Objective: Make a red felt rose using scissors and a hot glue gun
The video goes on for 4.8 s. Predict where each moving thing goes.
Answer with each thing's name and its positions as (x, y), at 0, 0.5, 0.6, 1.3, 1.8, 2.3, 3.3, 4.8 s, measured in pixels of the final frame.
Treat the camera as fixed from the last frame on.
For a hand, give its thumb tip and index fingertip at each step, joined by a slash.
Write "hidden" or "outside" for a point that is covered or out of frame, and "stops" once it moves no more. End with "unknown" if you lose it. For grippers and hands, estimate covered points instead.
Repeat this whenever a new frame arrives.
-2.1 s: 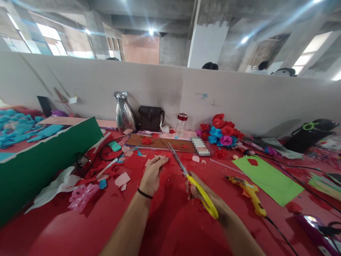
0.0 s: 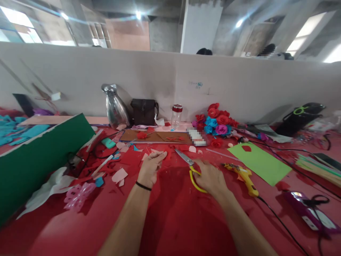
yellow hot glue gun: (244, 176) (244, 176) (244, 176) (244, 176) (245, 175) (228, 201) (206, 204) (203, 199)
thin wooden stick: hidden hidden hidden hidden hidden (176, 174) (179, 181) (181, 182)
small red felt piece: (165, 154) (184, 164) (179, 167) (182, 171) (183, 175) (183, 175) (180, 200) (178, 197)
left hand: (169, 154)/(165, 156) (184, 166)/(181, 162) (180, 164)/(176, 161) (187, 166)/(182, 164) (184, 171)/(180, 170) (181, 191)/(180, 191) (177, 199)/(183, 193) (177, 203)/(184, 196)
right hand: (196, 172)/(194, 163) (187, 163)/(185, 166) (188, 164)/(185, 166) (182, 170)/(184, 175) (245, 183)/(247, 180) (221, 205)/(227, 214) (200, 208)/(206, 220) (199, 204)/(203, 212)

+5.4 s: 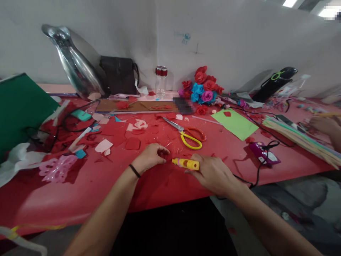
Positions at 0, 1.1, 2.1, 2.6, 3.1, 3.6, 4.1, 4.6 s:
yellow hot glue gun: (189, 164) (192, 157) (212, 136) (217, 142) stops
thin wooden stick: (167, 145) (167, 145) (164, 142) (150, 130) (151, 130) (150, 133) (151, 132) (165, 127)
small red felt piece: (167, 156) (167, 156) (164, 151) (164, 151) (164, 151) (167, 151) (166, 149) (176, 114)
left hand: (164, 162)/(170, 155) (164, 162)/(169, 156) (166, 159)/(169, 151) (152, 135)/(151, 133) (153, 137)/(153, 134) (152, 136)/(151, 133) (153, 137)/(152, 134) (164, 133)/(163, 126)
right hand: (188, 167)/(193, 167) (189, 160)/(194, 164) (216, 143)/(214, 136) (175, 150)/(172, 148) (170, 150)/(168, 151) (171, 153)/(170, 154) (170, 152)/(166, 151) (175, 123)/(175, 118)

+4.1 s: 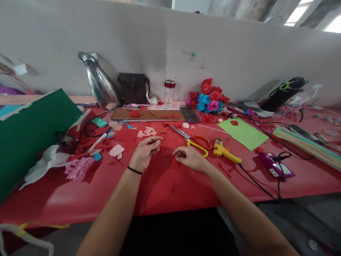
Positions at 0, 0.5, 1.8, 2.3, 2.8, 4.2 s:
thin wooden stick: (160, 139) (173, 135) (175, 139) (175, 142) stops
small red felt piece: (174, 155) (184, 124) (185, 126) (187, 126) (186, 127) (181, 132)
left hand: (162, 143)/(161, 140) (172, 140)/(171, 134) (174, 139)/(173, 141) (174, 140)/(173, 142) (178, 141)/(177, 144) (176, 144)/(176, 144)
right hand: (177, 158)/(173, 157) (182, 130)/(182, 126) (181, 135)/(181, 128) (182, 135)/(183, 127) (182, 135)/(183, 127) (178, 138)/(180, 130)

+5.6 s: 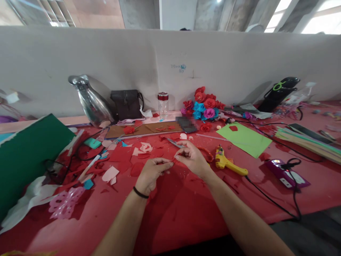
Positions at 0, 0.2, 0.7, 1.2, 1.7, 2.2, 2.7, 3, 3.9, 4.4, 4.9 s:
thin wooden stick: (173, 161) (174, 160) (173, 160) (174, 160) (174, 161) (174, 159) (167, 159) (168, 157) (166, 159) (163, 158) (163, 157)
small red felt piece: (174, 158) (175, 158) (174, 158) (175, 158) (175, 158) (176, 155) (169, 160) stops
left hand: (175, 164)/(173, 164) (175, 163)/(174, 163) (175, 163)/(173, 164) (175, 164)/(174, 164) (175, 165)/(173, 163) (174, 163)/(171, 161) (169, 159)/(163, 157) (171, 160)/(169, 155) (169, 162)/(165, 164) (169, 163)/(164, 164) (169, 163)/(167, 161)
right hand: (176, 157)/(177, 146) (176, 157)/(177, 145) (176, 157)/(177, 146) (177, 157)/(178, 145) (176, 157)/(177, 145) (178, 153)/(180, 144) (165, 164)/(163, 165) (165, 165)/(163, 167) (165, 167)/(162, 171) stops

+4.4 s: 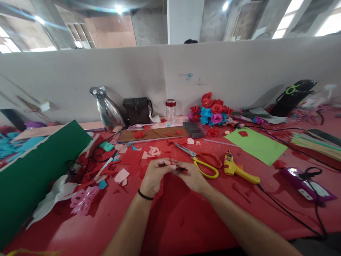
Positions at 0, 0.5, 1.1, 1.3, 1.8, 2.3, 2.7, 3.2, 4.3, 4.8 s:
thin wooden stick: (172, 162) (172, 161) (173, 162) (173, 162) (175, 164) (174, 164) (173, 164) (174, 164) (139, 156) (155, 156)
small red felt piece: (177, 166) (176, 165) (176, 165) (177, 165) (178, 163) (176, 164) (175, 166) (176, 165) (143, 156) (158, 156)
left hand: (178, 167)/(172, 168) (177, 167)/(175, 165) (177, 166)/(174, 163) (178, 166)/(175, 166) (172, 164)/(178, 166) (171, 163)/(177, 166) (174, 163)/(171, 163) (177, 165)/(174, 163) (144, 152)/(140, 153) (162, 157)/(159, 157)
right hand: (172, 172)/(168, 173) (172, 171)/(169, 173) (172, 171)/(171, 173) (173, 170)/(171, 171) (182, 164)/(181, 161) (182, 162)/(182, 158) (174, 169)/(172, 168) (174, 168)/(174, 171) (196, 149)/(193, 148) (185, 161)/(182, 162)

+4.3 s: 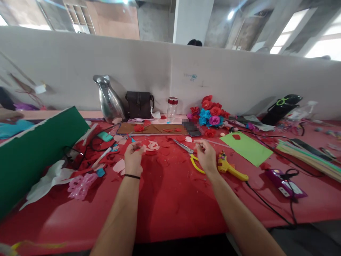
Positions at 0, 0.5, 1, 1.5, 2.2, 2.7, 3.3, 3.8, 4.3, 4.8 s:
yellow hot glue gun: (229, 168) (229, 168) (229, 168) (229, 168) (225, 164) (220, 179) (198, 182) (198, 182) (205, 181) (209, 160)
thin wooden stick: (140, 147) (155, 149) (167, 153) (162, 147) (173, 164) hidden hidden hidden hidden hidden
small red felt piece: (144, 148) (159, 149) (171, 154) (169, 151) (178, 166) (179, 175) (177, 174) (176, 175) (176, 171) hidden
left hand: (146, 144)/(141, 145) (163, 150)/(159, 150) (173, 154)/(172, 152) (174, 150)/(171, 149) (179, 166)/(175, 166) (181, 174)/(177, 173) (180, 174)/(177, 175) (177, 175)/(177, 174) (176, 173)/(175, 171) (178, 157)/(177, 163)
right hand: (194, 146)/(191, 145) (183, 156)/(180, 157) (177, 152)/(177, 152) (177, 152)/(177, 153) (232, 173)/(228, 165) (213, 183)/(208, 183) (191, 187)/(190, 192) (190, 188)/(187, 187) (198, 186)/(190, 177) (200, 161)/(200, 157)

